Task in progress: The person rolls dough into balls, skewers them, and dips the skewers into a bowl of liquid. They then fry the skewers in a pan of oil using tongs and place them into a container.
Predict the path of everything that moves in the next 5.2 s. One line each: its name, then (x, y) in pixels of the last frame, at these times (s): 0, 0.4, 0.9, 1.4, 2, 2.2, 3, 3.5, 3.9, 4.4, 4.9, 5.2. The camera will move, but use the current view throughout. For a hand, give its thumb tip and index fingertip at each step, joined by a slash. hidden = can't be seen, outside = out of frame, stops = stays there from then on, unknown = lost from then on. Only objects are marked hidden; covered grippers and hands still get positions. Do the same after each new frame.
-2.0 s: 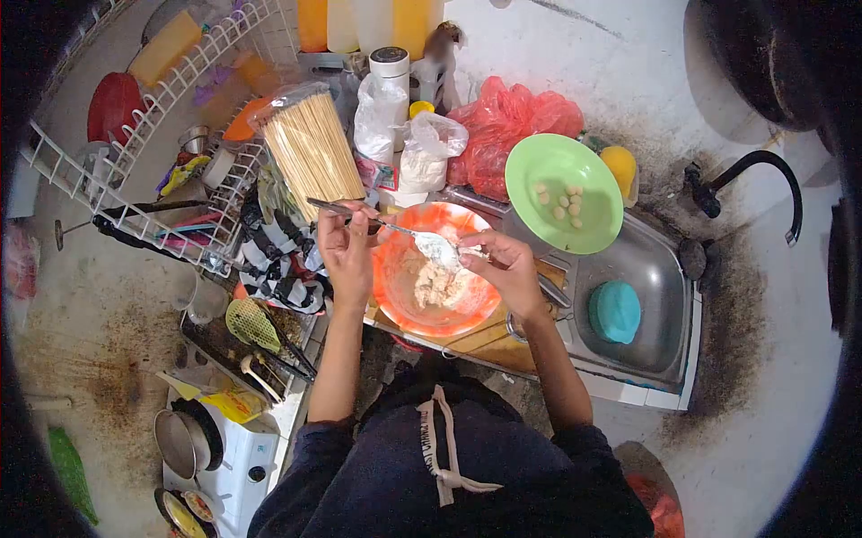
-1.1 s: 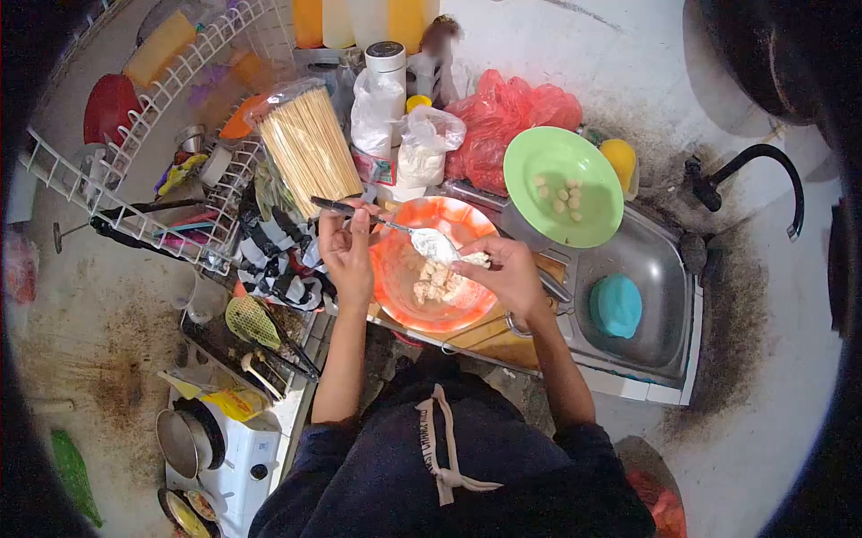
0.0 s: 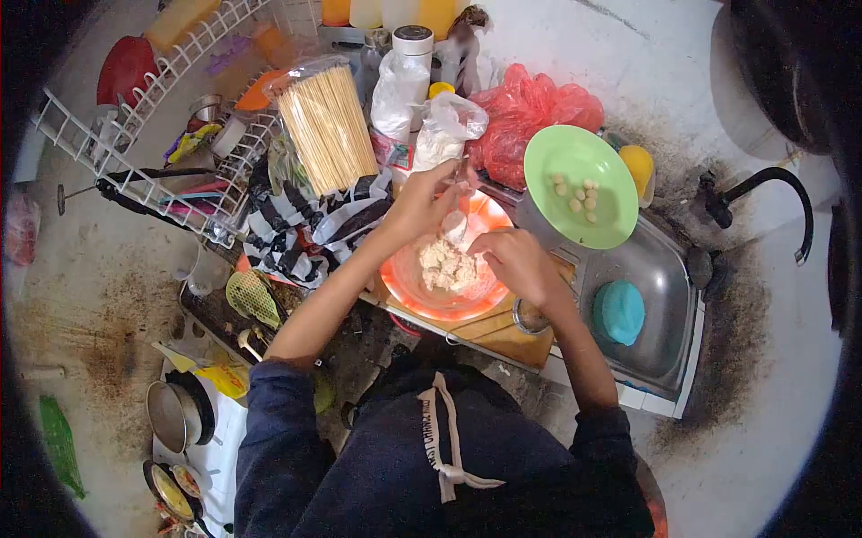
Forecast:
small dough ball: (464, 240) (465, 242) (467, 245) (470, 251) (441, 254) (435, 233) (432, 266) hidden hidden hidden hidden hidden
left hand: (464, 190)/(469, 171) (449, 190)/(439, 146) (477, 266)/(475, 232) (459, 262)/(458, 245) (432, 191)/(481, 181) (410, 196)/(447, 180) (397, 198)/(416, 180) (414, 221)/(432, 210) (402, 199)/(430, 155) (422, 229)/(448, 192) (393, 211)/(428, 163) (448, 214)/(483, 191)
right hand: (486, 255)/(478, 248) (474, 270)/(474, 263) (480, 251)/(480, 240) (503, 251)/(500, 240) (459, 266)/(457, 243) (453, 272)/(448, 243) (444, 291)/(450, 268) (421, 249)/(457, 174) (393, 303)/(407, 212) (420, 238)/(458, 192) (438, 289)/(480, 190) (443, 350)/(444, 218)

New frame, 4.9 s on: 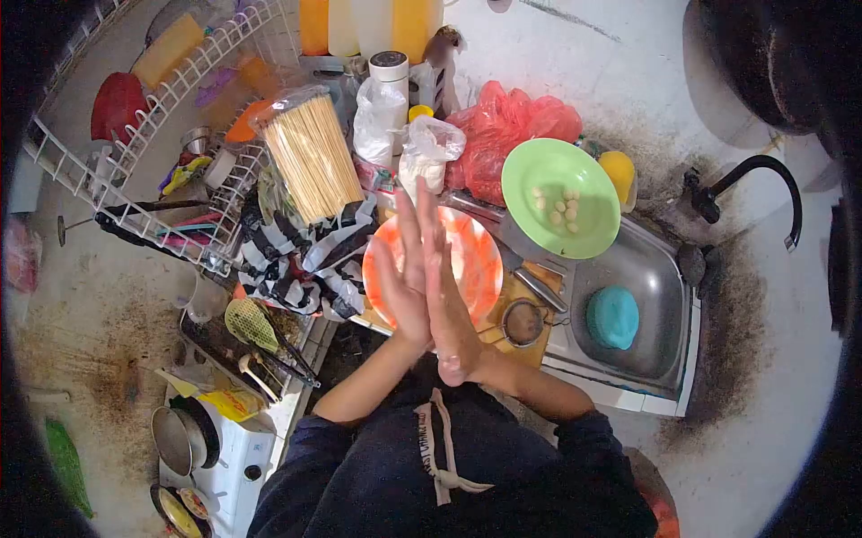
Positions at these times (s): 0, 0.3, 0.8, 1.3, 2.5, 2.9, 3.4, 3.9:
small dough ball: hidden hidden (456, 310) hidden hidden (532, 270) hidden hidden
left hand: (369, 240)/(402, 191) (424, 238)/(459, 212) (382, 257)/(432, 203) (412, 271)/(454, 217) (392, 256)/(420, 192) (499, 195)/(532, 153) (586, 162)/(585, 149) (584, 120)/(575, 113)
right hand: (412, 311)/(447, 216) (419, 367)/(412, 245) (435, 308)/(473, 210) (419, 313)/(454, 218) (442, 387)/(455, 268) (503, 261)/(549, 185) (612, 171)/(615, 120) (581, 128)/(590, 100)

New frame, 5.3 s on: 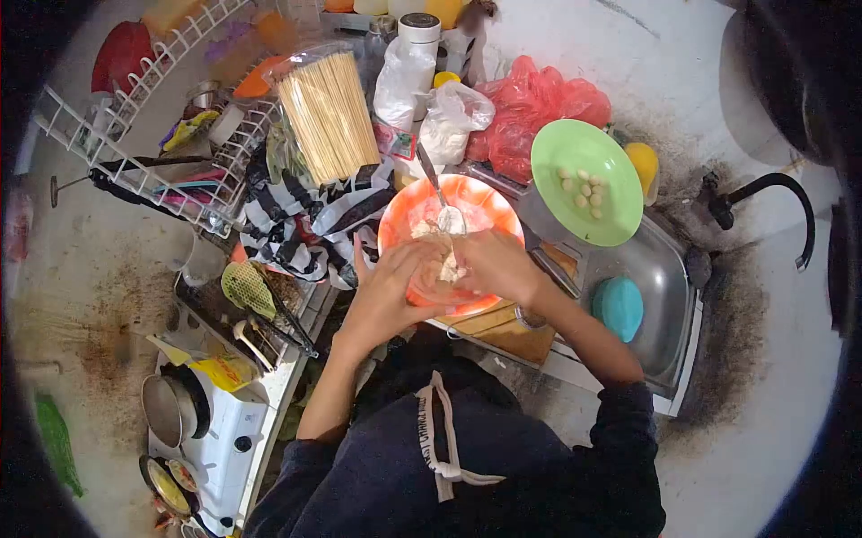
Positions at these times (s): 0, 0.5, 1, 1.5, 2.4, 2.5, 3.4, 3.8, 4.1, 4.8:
small dough ball: (451, 269) (457, 262) (458, 264) (484, 243) (447, 247) (435, 242) (443, 245) (448, 246) hidden hidden
left hand: (447, 308)/(435, 251) (456, 292)/(446, 244) (458, 274)/(449, 263) (437, 284)/(435, 268) (429, 187)/(452, 172) (412, 180)/(439, 159) (384, 187)/(394, 159) (371, 183)/(385, 150) (398, 212)/(405, 160) (385, 188)/(412, 166)
right hand: (469, 278)/(468, 262) (470, 268)/(463, 256) (466, 267)/(468, 260) (497, 253)/(491, 237) (473, 254)/(473, 228) (474, 258)/(474, 218) (430, 312)/(435, 232) (459, 288)/(478, 212) (429, 318)/(446, 228) (460, 292)/(461, 242)

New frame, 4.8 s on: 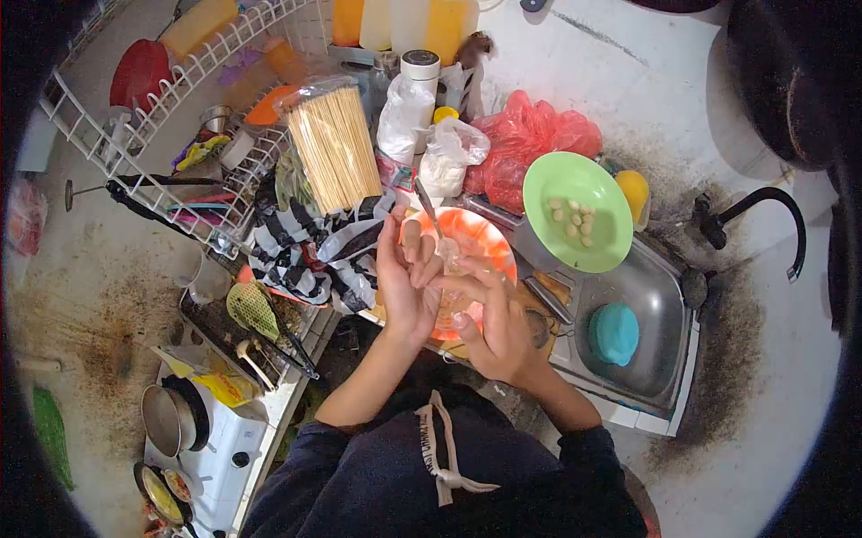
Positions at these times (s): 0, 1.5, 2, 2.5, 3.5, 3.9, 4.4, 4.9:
left hand: (385, 220)/(410, 201) (450, 260)/(458, 226) (456, 252)/(480, 234) (433, 237)/(487, 217) (443, 240)/(478, 209) (439, 245)/(474, 202) (449, 291)/(472, 221) (440, 291)/(467, 209)
right hand: (450, 315)/(452, 270) (449, 278)/(465, 214) (438, 276)/(456, 210) (441, 294)/(484, 238) (458, 311)/(489, 232) (453, 285)/(515, 221) (511, 301)/(549, 213) (435, 296)/(515, 217)

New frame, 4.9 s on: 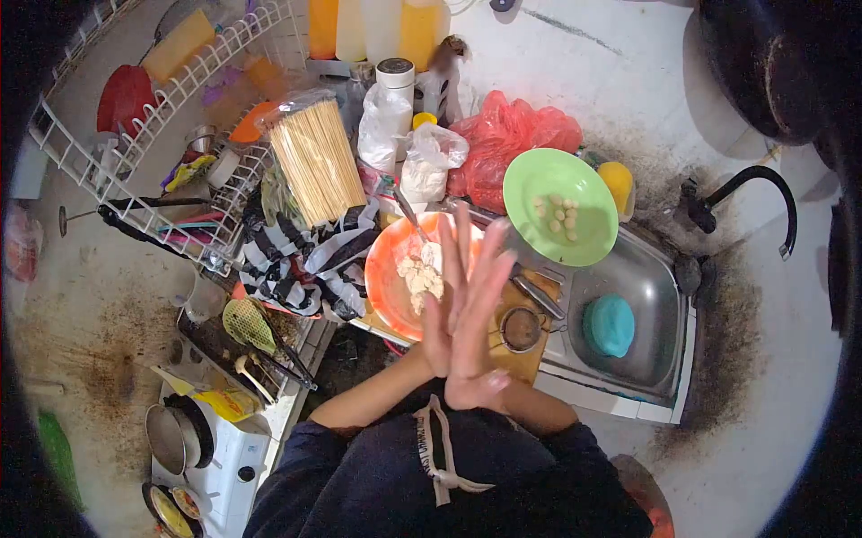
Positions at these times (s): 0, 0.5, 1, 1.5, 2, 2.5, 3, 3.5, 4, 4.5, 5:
small dough ball: (474, 316) (474, 311) (474, 306) hidden hidden hidden hidden (548, 188) (548, 188) (548, 188) (553, 195)
left hand: (415, 294)/(441, 212) (383, 258)/(430, 213) (415, 273)/(456, 217) (398, 251)/(451, 211) (413, 236)/(449, 192) (519, 175)/(535, 169) (577, 154)/(600, 162) (553, 122)/(553, 109) (530, 168)/(539, 153) (535, 176)/(542, 164) (552, 207)/(555, 191)
right hand: (412, 299)/(487, 217) (418, 335)/(459, 252) (477, 277)/(524, 209) (426, 270)/(490, 204) (431, 284)/(483, 214) (553, 196)/(568, 147) (579, 147)/(604, 116) (589, 168)/(586, 142) (569, 205)/(557, 191) (561, 203)/(561, 195) (583, 199)/(579, 190)

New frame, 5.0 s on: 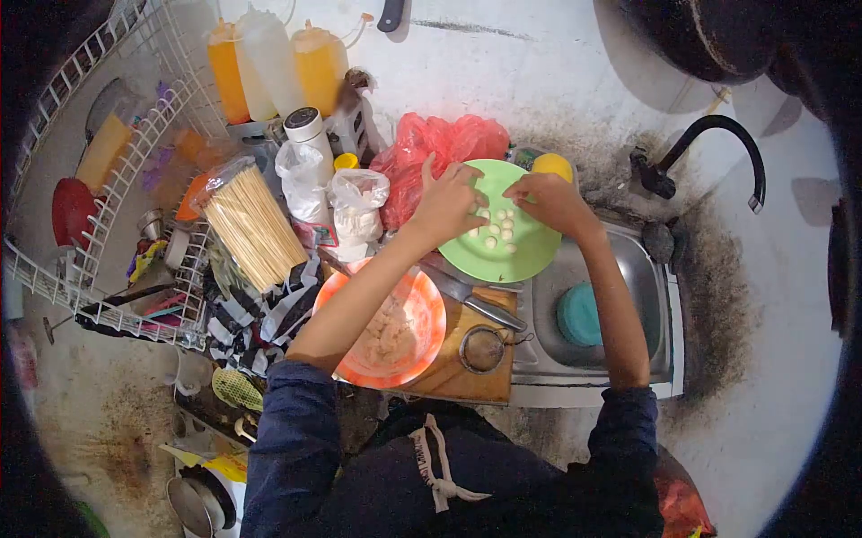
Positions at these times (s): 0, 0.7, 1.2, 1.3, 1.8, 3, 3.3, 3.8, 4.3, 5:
small piece of dough: hidden hidden hidden hidden hidden hidden hidden (377, 329) (388, 322) (355, 333)
left hand: (483, 224)/(483, 206) (486, 214)/(487, 205) (482, 201)/(480, 199) (476, 200)/(473, 198) (457, 224)/(464, 213) (325, 315)/(330, 321) (337, 343)/(326, 337) (376, 346)/(362, 314) (385, 337)/(375, 323) (329, 284)/(367, 260)
right hand: (514, 206)/(509, 198) (528, 239)/(522, 227) (520, 250)/(518, 246) (522, 250)/(521, 247) (522, 252)/(518, 240) (404, 335)/(392, 326) (373, 353)/(369, 348) (384, 331)/(375, 323) (394, 321)/(393, 314) (372, 341)/(361, 327)

